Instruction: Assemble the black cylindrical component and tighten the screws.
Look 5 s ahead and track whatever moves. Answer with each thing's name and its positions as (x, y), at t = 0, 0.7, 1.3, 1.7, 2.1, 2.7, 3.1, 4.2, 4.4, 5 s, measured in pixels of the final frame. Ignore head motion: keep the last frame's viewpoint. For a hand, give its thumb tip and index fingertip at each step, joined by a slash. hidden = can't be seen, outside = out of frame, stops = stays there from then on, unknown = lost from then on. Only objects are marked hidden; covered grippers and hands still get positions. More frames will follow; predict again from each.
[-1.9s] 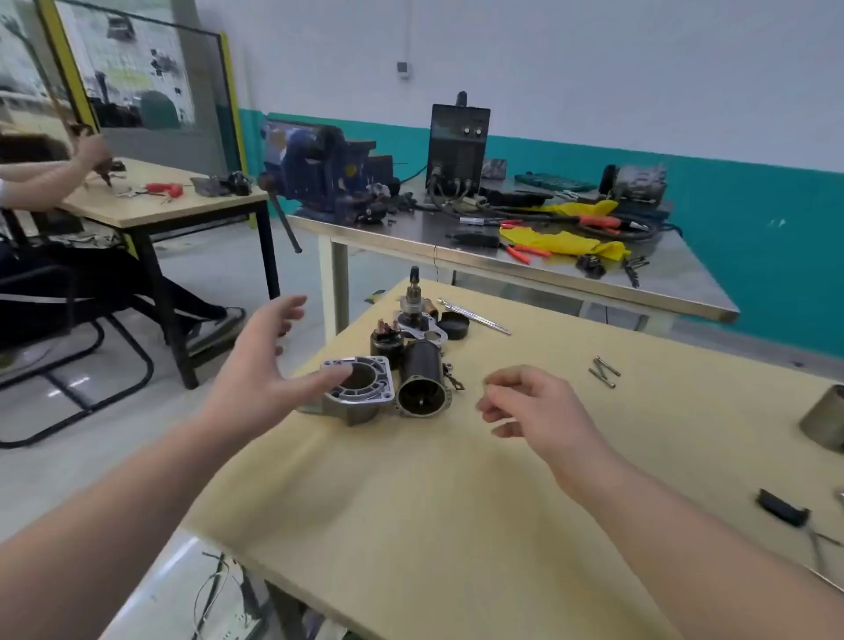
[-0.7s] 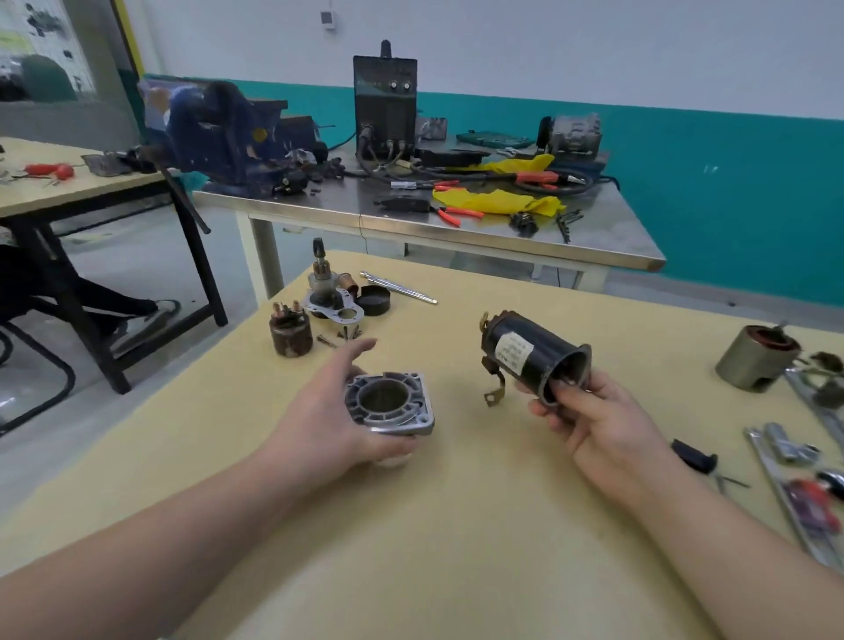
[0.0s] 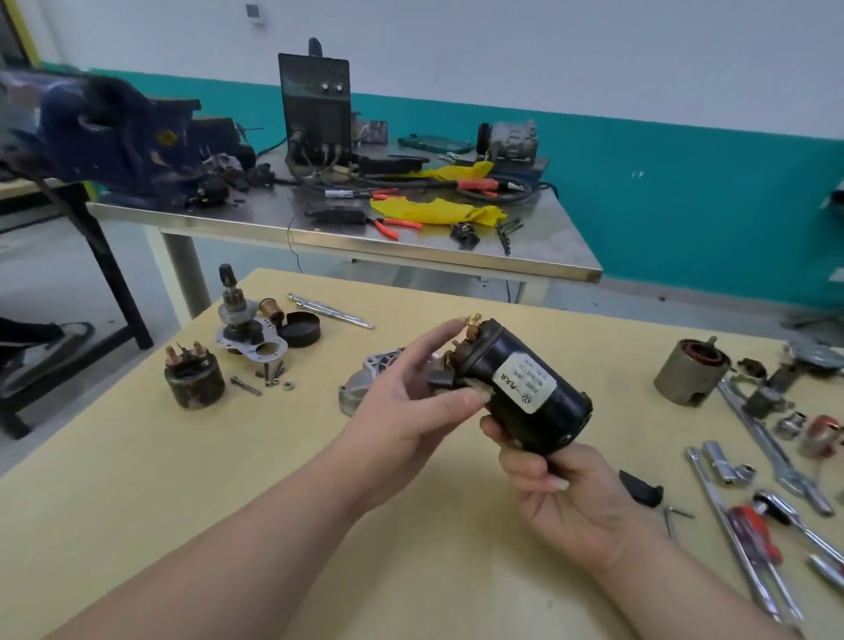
black cylindrical motor body: (522, 387) (480, 430) (468, 441) (471, 443) (484, 443) (494, 461) (494, 481) (480, 470) (480, 465) (474, 458)
black round end cap: (299, 329) (299, 329) (299, 329) (318, 319) (342, 306) (397, 466) (368, 436) stops
left hand: (485, 412)/(477, 337) (487, 452)/(466, 366) (233, 358)/(231, 321) (301, 319)/(299, 326) (345, 308)/(330, 313) (377, 430)/(380, 424) (458, 450)/(466, 407) (430, 463)/(432, 449) (443, 466)/(436, 455) (484, 495)/(458, 385)
right hand: (522, 461)/(481, 407) (454, 468)/(468, 409) (453, 478)/(464, 422) (451, 488)/(462, 419) (462, 486)/(468, 422) (459, 482)/(484, 422) (453, 494)/(478, 430) (443, 513)/(466, 419) (444, 501)/(468, 414) (465, 457)/(450, 405)

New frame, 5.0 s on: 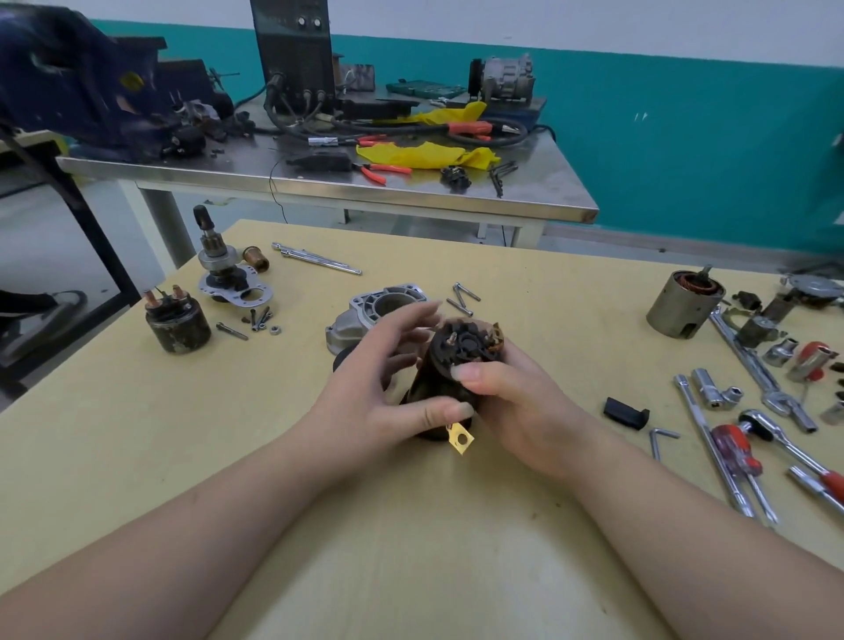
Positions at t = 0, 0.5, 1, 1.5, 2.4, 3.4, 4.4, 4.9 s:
black cylindrical motor body: (455, 376) (434, 370) (438, 379) (431, 384) (424, 384) (428, 389) stops
left hand: (467, 413)/(441, 311) (492, 380)/(448, 315) (495, 410)/(448, 318) (487, 417)/(443, 339) (455, 375)/(431, 340) (377, 314)/(432, 327) (447, 375)/(442, 344) (461, 372)/(451, 345)
right hand: (449, 381)/(436, 338) (473, 362)/(464, 396) (480, 360)/(477, 399) (474, 368)/(488, 403) (481, 370)/(473, 386) (482, 367)/(489, 369) (477, 377)/(480, 404) (479, 374)/(482, 392)

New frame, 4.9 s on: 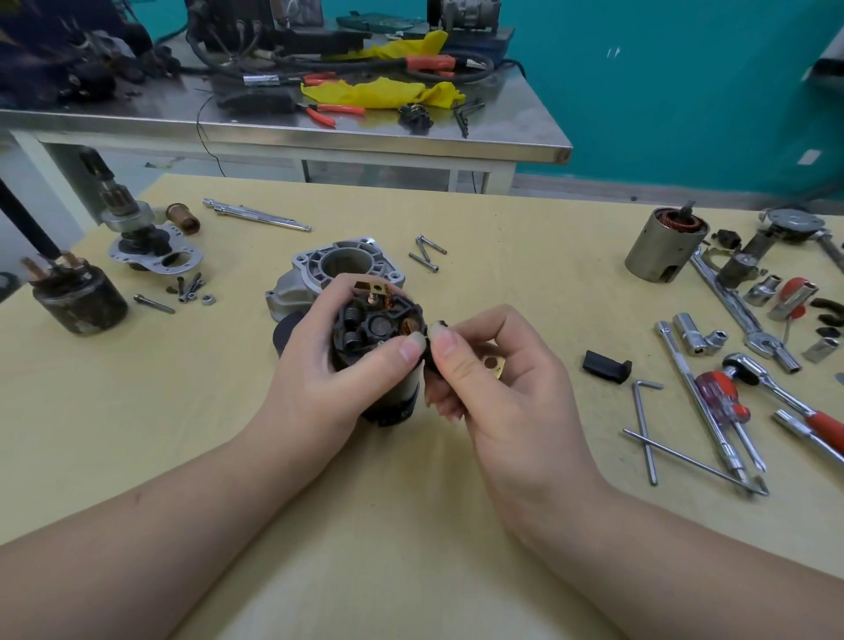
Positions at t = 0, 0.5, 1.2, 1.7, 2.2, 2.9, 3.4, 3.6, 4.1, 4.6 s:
left hand: (416, 334)/(404, 303) (437, 352)/(392, 258) (368, 282)/(393, 285) (356, 272)/(391, 284) (366, 255)/(392, 282) (365, 273)/(389, 280) (376, 299)/(400, 286) (366, 307)/(390, 268) (347, 301)/(389, 286) (388, 317)/(377, 289)

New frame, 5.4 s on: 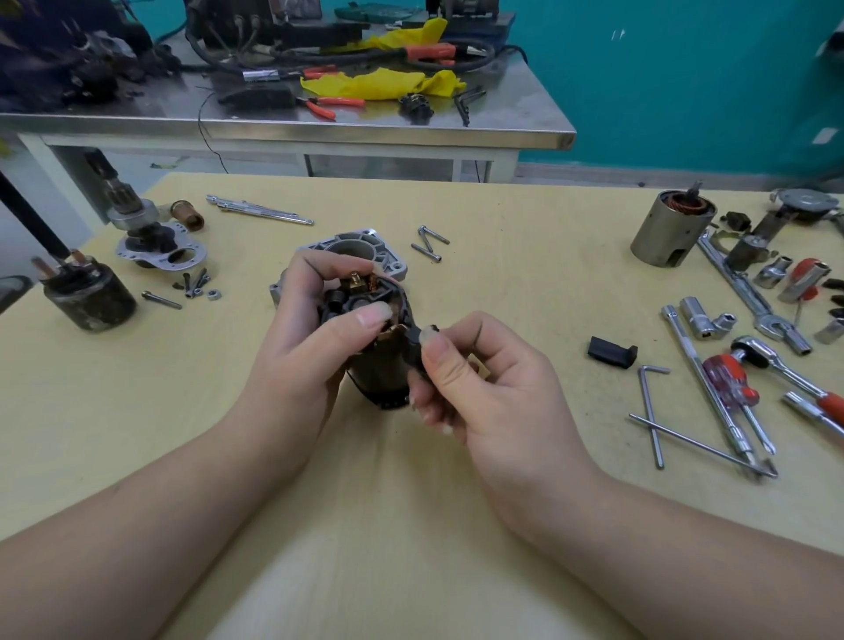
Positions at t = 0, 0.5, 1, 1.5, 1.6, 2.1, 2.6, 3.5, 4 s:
black cylindrical motor body: (373, 342) (379, 343) (384, 339) (373, 332) (364, 332) (366, 341) (366, 348) (400, 346) (398, 361)
black round end cap: hidden hidden hidden (286, 329) (286, 329) (286, 329) (218, 145) (435, 260) (400, 295)
left hand: (376, 315)/(370, 273) (396, 323)/(374, 275) (414, 320)/(387, 271) (417, 311)/(373, 259) (411, 304)/(366, 261) (410, 314)/(377, 275) (406, 328)/(378, 272) (462, 325)/(409, 280) (443, 336)/(427, 285)
right hand: (424, 339)/(432, 372) (438, 328)/(434, 337) (439, 321)/(443, 332) (430, 313)/(455, 344) (427, 326)/(443, 362) (344, 251)/(250, 267) (239, 177)/(204, 134) (391, 271)/(415, 222) (329, 279)/(397, 261)

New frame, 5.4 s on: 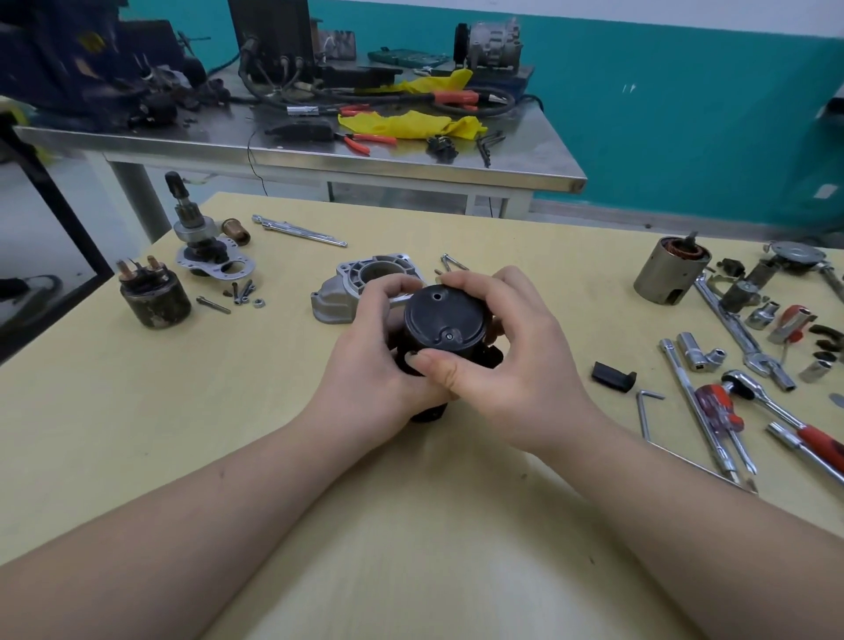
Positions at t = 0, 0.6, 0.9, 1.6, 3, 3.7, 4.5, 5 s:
black cylindrical motor body: (434, 376) (428, 378) (430, 372) (435, 363) (301, 336) (305, 338) (303, 332) (310, 343)
black round end cap: (444, 321) (435, 326) (444, 317) (442, 317) (295, 301) (299, 302) (293, 299) (302, 305)
left hand: (460, 378)/(424, 289) (443, 379)/(415, 292) (430, 382)/(433, 287) (423, 282)/(445, 276) (311, 298)/(317, 274) (312, 295)/(319, 275) (306, 293)/(314, 271) (319, 298)/(324, 273)
right hand: (415, 359)/(440, 283) (401, 367)/(432, 288) (409, 356)/(439, 281) (460, 302)/(435, 280) (261, 276)/(254, 288) (271, 280)/(262, 294) (251, 292)/(242, 295) (290, 222)/(289, 222)

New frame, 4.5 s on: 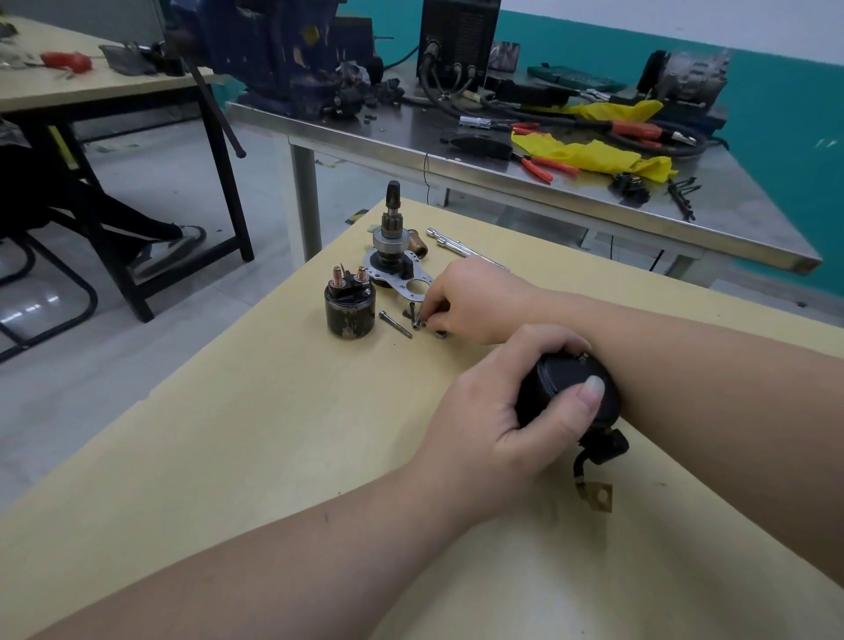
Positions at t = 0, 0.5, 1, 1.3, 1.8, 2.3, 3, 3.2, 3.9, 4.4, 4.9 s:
black cylindrical motor body: (561, 422) (575, 442) (785, 540) (796, 543) (814, 558) (788, 535) (782, 535) (782, 533) (782, 534) (783, 532) (794, 534)
black round end cap: (575, 388) (590, 401) (827, 483) (829, 489) outside (825, 488) (825, 492) (822, 488) (826, 490) (827, 489) (839, 491)
small metal nut: hidden hidden hidden hidden (801, 511) (839, 450) (795, 437) hidden hidden hidden hidden
left hand: (584, 380)/(582, 347) (607, 395)/(605, 358) outside/(834, 434) outside outside outside/(823, 423) outside/(811, 440) outside/(815, 438) outside/(803, 434) outside/(813, 434) outside/(812, 430)
right hand: (433, 319)/(421, 319) (528, 267)/(528, 268) (779, 513)/(777, 523) (770, 495)/(727, 469) (805, 502)/(827, 510) outside (808, 435)/(828, 448) (835, 459)/(828, 458) outside (793, 393)/(840, 428) (812, 429)/outside

